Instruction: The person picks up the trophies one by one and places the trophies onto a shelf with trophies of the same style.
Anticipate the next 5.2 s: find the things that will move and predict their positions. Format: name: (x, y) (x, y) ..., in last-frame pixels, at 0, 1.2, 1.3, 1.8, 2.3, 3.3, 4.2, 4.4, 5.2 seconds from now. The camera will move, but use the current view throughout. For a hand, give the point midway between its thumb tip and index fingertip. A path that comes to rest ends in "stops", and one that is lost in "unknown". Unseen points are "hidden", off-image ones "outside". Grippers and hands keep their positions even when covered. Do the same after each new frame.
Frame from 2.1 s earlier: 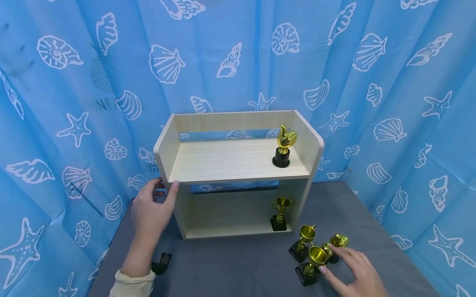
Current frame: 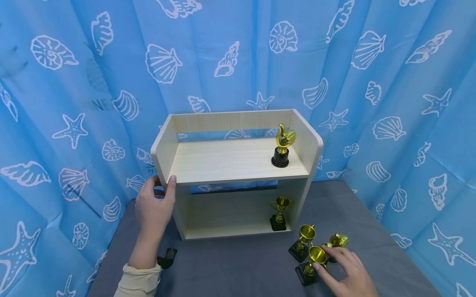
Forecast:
gold cup trophy with black base: (312, 266) (312, 265) (312, 265) (312, 266) (311, 268) (307, 268) (303, 268) (302, 265) (294, 263)
right hand: (321, 256) (320, 255) (320, 255) (319, 256) (318, 259) (315, 258) (310, 256) (308, 254) (299, 252)

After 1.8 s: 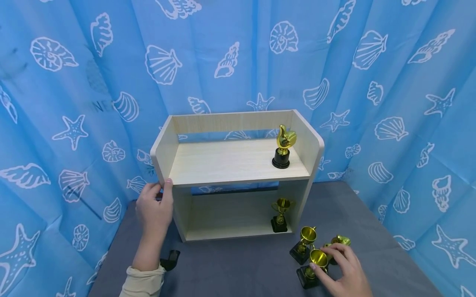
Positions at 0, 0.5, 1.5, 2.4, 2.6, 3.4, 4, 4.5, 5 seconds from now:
gold cup trophy with black base: (313, 268) (312, 271) (309, 271) (305, 270) (303, 268) (294, 265) (287, 263) (283, 261) (281, 259)
right hand: (320, 258) (319, 261) (317, 261) (311, 258) (309, 256) (300, 255) (293, 254) (289, 251) (286, 248)

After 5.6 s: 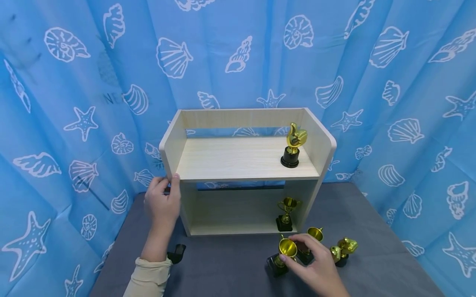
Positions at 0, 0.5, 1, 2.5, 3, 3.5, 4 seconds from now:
gold cup trophy with black base: (283, 257) (280, 256) (280, 254) (273, 255) (272, 255) (271, 252) (271, 250)
right hand: (288, 246) (285, 245) (284, 243) (278, 243) (277, 243) stops

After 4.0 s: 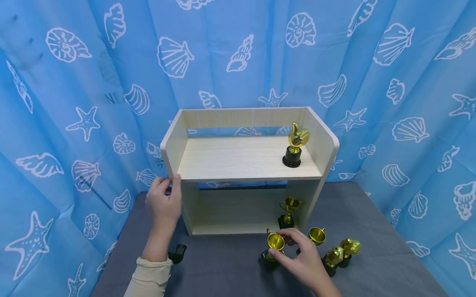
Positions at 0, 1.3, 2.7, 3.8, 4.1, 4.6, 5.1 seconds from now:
gold cup trophy with black base: (272, 251) (271, 244) (269, 240) (267, 234) (266, 233) (265, 230) (262, 229)
right hand: (277, 241) (275, 235) (273, 229) (271, 224) (270, 223) (269, 220) (267, 219)

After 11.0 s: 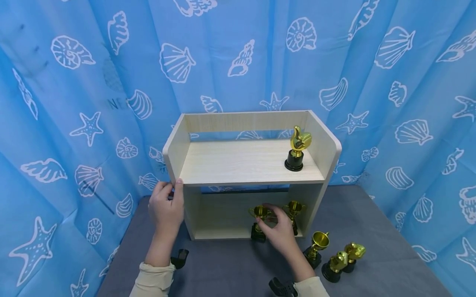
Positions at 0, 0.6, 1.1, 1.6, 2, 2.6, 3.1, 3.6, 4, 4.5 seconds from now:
right hand: (264, 213) (263, 210) (263, 209) (263, 209) (264, 208) (268, 206) (271, 209) (276, 216) (285, 222) (295, 226)

